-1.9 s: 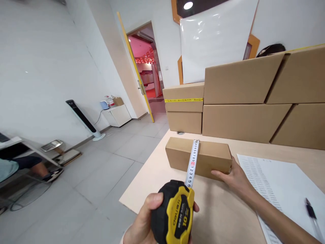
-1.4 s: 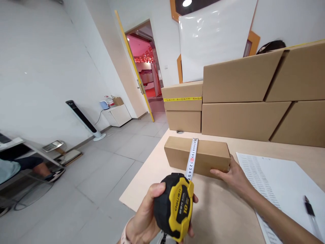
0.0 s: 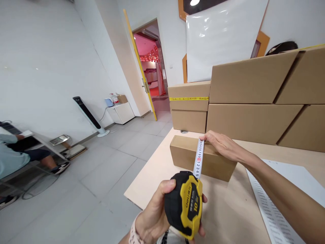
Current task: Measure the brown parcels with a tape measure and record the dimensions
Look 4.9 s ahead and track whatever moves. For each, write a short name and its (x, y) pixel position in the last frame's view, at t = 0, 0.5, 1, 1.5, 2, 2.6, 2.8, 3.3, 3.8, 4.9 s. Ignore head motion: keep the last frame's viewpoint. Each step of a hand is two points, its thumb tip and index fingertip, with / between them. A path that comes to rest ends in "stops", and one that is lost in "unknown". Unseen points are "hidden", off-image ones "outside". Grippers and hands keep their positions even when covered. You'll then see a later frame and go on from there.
yellow and black tape measure: (184, 203) (184, 218) (181, 233) (206, 231) (184, 184) (181, 179) stops
left hand: (172, 178)/(199, 184) (173, 212)/(194, 181) outside/(198, 206) outside/(217, 212) (182, 190)/(191, 174) outside outside outside outside outside
right hand: (207, 135)/(201, 143) (211, 133)/(205, 132) (243, 153)/(225, 165) (210, 219)/(207, 187) (317, 222)/outside outside outside/(308, 194) (291, 202)/(309, 220) (293, 208)/(317, 229) (295, 211)/(317, 230)

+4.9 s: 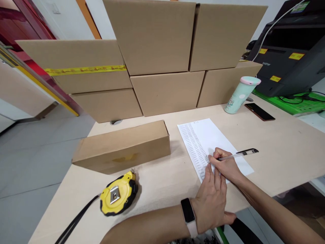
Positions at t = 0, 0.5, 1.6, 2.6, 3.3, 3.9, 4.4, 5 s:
black and clear pen: (234, 155) (235, 155) (235, 155) (236, 154) (236, 154) (236, 154) (222, 166) outside
left hand: (242, 217)/(223, 174) (241, 217)/(224, 174) (242, 218)/(224, 174) (241, 218)/(224, 174) (241, 218)/(224, 174) (241, 219)/(224, 174) (248, 235)/(232, 184) (126, 219)/(110, 184)
right hand: (209, 156)/(218, 161) (210, 156)/(219, 161) (210, 155)/(219, 161) (211, 155)/(220, 160) (213, 155)/(221, 160) (212, 155)/(221, 160) (219, 151)/(212, 147) (161, 164)/(154, 137)

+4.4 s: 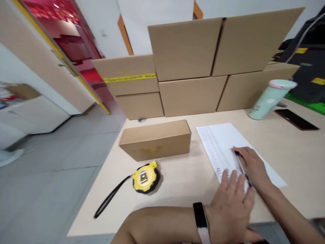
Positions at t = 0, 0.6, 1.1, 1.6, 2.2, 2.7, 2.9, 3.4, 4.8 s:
yellow and black tape measure: (146, 178) (146, 181) (70, 233) (126, 206) (115, 206) (99, 191) (95, 188) (95, 195) hidden
small brown parcel with shipping label: (156, 140) (156, 140) (153, 170) (158, 179) stops
black and clear pen: (242, 167) (212, 178) stops
left hand: (269, 241)/(253, 187) (151, 197)/(140, 167) outside/(91, 192) (114, 206)/(137, 183) (99, 206)/(126, 189) (91, 181)/(108, 181) (88, 175)/(104, 178) (64, 208)/(96, 180) unknown
right hand: (239, 154)/(231, 149) (183, 155)/(179, 131) (179, 170)/(162, 163) (180, 193)/(170, 176) (186, 156)/(192, 158) (191, 153)/(193, 151) (189, 155)/(190, 151) (188, 155)/(188, 146) (187, 156)/(188, 146)

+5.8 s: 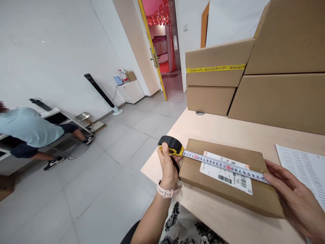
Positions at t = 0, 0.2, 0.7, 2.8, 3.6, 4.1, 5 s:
yellow and black tape measure: (171, 146) (178, 140) (184, 137) hidden (246, 226) (246, 226) (250, 228)
left hand: (164, 143)/(170, 145) (174, 134)/(176, 137) (179, 132)/(181, 135) unknown
right hand: (263, 173)/(262, 162) (270, 172)/(270, 161) (279, 169)/(278, 161) (236, 141)/(238, 144) (236, 141)/(238, 144) (236, 140)/(237, 143) (236, 140)/(239, 145)

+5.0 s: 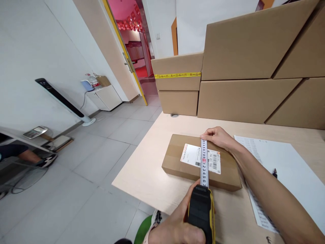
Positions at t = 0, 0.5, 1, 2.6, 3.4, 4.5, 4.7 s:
yellow and black tape measure: (201, 212) (152, 199) (142, 175) (192, 195) (196, 201) (196, 203) (189, 215)
small brown parcel with shipping label: (202, 161) (202, 161) (205, 163) (204, 140) stops
left hand: outside/(209, 177) (139, 220)/(146, 172) (133, 189)/(143, 153) (178, 199)/(202, 180) (190, 203)/(208, 179) (187, 211)/(207, 188) outside/(205, 184)
right hand: (199, 137)/(203, 141) (237, 140)/(230, 136) (252, 192)/(242, 177) (242, 144)/(242, 134) (211, 117)/(210, 129) (212, 115)/(216, 128) (224, 119)/(227, 119)

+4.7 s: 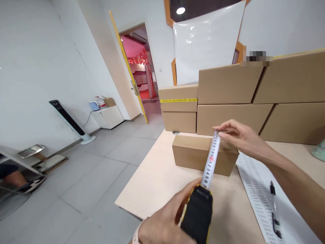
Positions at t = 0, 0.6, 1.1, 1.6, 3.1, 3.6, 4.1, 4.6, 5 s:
yellow and black tape measure: (197, 215) (207, 218) (183, 184) (179, 180) stops
black and clear pen: (275, 209) (275, 209) (278, 202) outside outside outside outside stops
left hand: outside/(208, 187) (200, 243)/(213, 184) (176, 188)/(190, 168) (242, 235)/(247, 201) outside/(300, 235) outside/(301, 233) outside/(303, 235) stops
right hand: (218, 134)/(220, 134) (231, 198)/(222, 191) (273, 194)/(270, 192) (317, 191)/(305, 198) (276, 193)/(292, 206) (279, 198)/(298, 213) stops

